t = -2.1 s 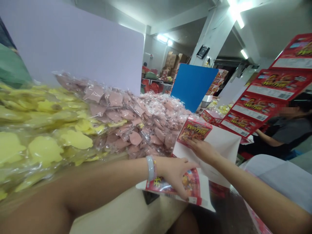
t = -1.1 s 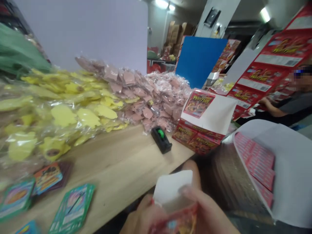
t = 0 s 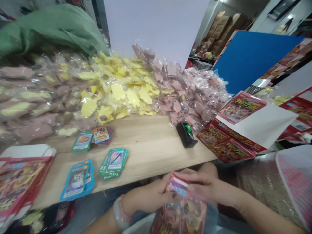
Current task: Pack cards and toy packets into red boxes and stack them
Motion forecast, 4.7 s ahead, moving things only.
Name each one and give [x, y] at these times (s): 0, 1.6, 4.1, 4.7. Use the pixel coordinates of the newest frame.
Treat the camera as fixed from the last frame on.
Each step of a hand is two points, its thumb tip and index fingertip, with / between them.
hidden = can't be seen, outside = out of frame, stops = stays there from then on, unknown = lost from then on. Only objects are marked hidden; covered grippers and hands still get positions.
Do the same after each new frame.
red toy box: [183, 209] [166, 141] [156, 144] hidden
small bunch of picture cards: hidden hidden [121, 133] [189, 89]
left hand: [181, 199]/[185, 178] [163, 138]/[175, 131] [85, 135]/[89, 137] [166, 143]/[176, 140]
right hand: [188, 187]/[175, 174] [197, 141]/[199, 144] [123, 130]/[125, 130] [193, 86]/[191, 86]

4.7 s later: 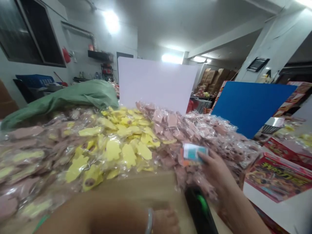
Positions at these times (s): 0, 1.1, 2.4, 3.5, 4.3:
red toy box: hidden [149, 195] outside hidden outside
small bunch of picture cards: [195, 153] [210, 183] outside hidden hidden
pink toy packet: hidden [188, 182] outside hidden hidden
left hand: outside [155, 215]/[151, 170] outside/[170, 232] outside outside
right hand: [199, 151]/[196, 149] [206, 182]/[201, 171] outside unknown

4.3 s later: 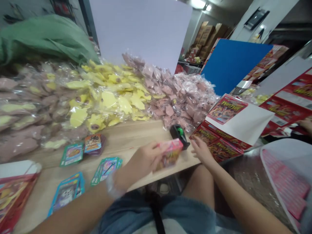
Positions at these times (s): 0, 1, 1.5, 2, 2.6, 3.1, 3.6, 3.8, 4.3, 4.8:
red toy box: [167, 155] [169, 158] [209, 138] [257, 115] [252, 115] [249, 118] [246, 120] stops
red toy box: [12, 195] [12, 195] outside [193, 113] [215, 99] [244, 107] [192, 199] [179, 204] [178, 218] [180, 223]
left hand: [161, 159]/[172, 152] [169, 164]/[166, 140] [32, 176]/[3, 166] [197, 109]/[193, 92] [226, 118]/[242, 99] [251, 117]/[245, 90] [177, 191]/[178, 185] [173, 187]/[171, 177] [172, 201]/[166, 173] [176, 207]/[169, 175]
right hand: [190, 145]/[190, 142] [178, 158]/[180, 157] unknown

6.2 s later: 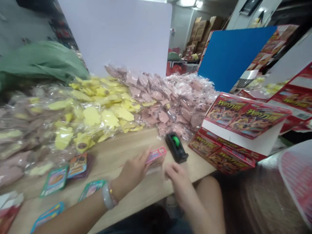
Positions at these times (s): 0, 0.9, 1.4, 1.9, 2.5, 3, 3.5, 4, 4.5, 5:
red toy box: [154, 160] [147, 164] [147, 164] [147, 164] [149, 165] [123, 150] [131, 149] [131, 169] outside outside
small bunch of picture cards: hidden [62, 175] [66, 172] [72, 162] [162, 120] [148, 139] [137, 140] [161, 153] hidden hidden
pink toy packet: hidden hidden hidden hidden hidden [142, 140] [140, 134] [153, 163] hidden hidden
left hand: [149, 162]/[151, 147] [46, 193]/[48, 190] [47, 188]/[57, 184] [33, 176]/[52, 169] [144, 179]/[163, 168] [119, 141]/[130, 147] [132, 144]/[137, 143] [137, 185]/[132, 152] outside/[148, 184] outside/[156, 199]
right hand: [167, 160]/[169, 169] [59, 181]/[59, 177] [72, 182]/[72, 184] [74, 155]/[76, 155] [163, 119]/[162, 118] [151, 133]/[149, 135] [136, 131]/[136, 133] [159, 154]/[161, 150] outside/[135, 223] outside

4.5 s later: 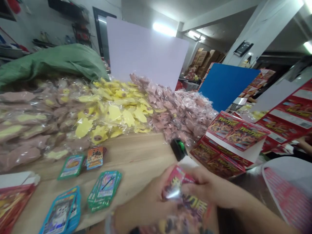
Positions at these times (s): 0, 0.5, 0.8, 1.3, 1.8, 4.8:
red toy box: [187, 201] outside outside outside outside [253, 132]
red toy box: hidden hidden [12, 226] [12, 226] [12, 226] [237, 154]
left hand: [186, 206]/[178, 166] [187, 228]/[171, 189] outside/[165, 188] outside/[161, 193] outside/[181, 214] [233, 163]/[230, 138]
right hand: [186, 187]/[178, 185] [200, 210]/[185, 211] [190, 217]/[173, 205] outside/[166, 219] outside [243, 124]/[251, 120]

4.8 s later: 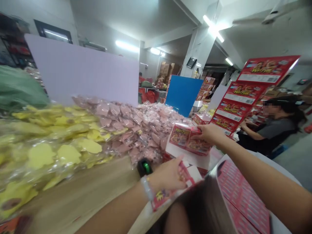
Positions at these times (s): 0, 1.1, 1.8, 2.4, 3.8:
red toy box: [199, 141] [198, 148] stops
red toy box: [175, 184] [147, 224] outside outside [112, 214]
left hand: [181, 188]/[178, 156] [144, 206]/[130, 184] outside outside [98, 230]/[112, 210]

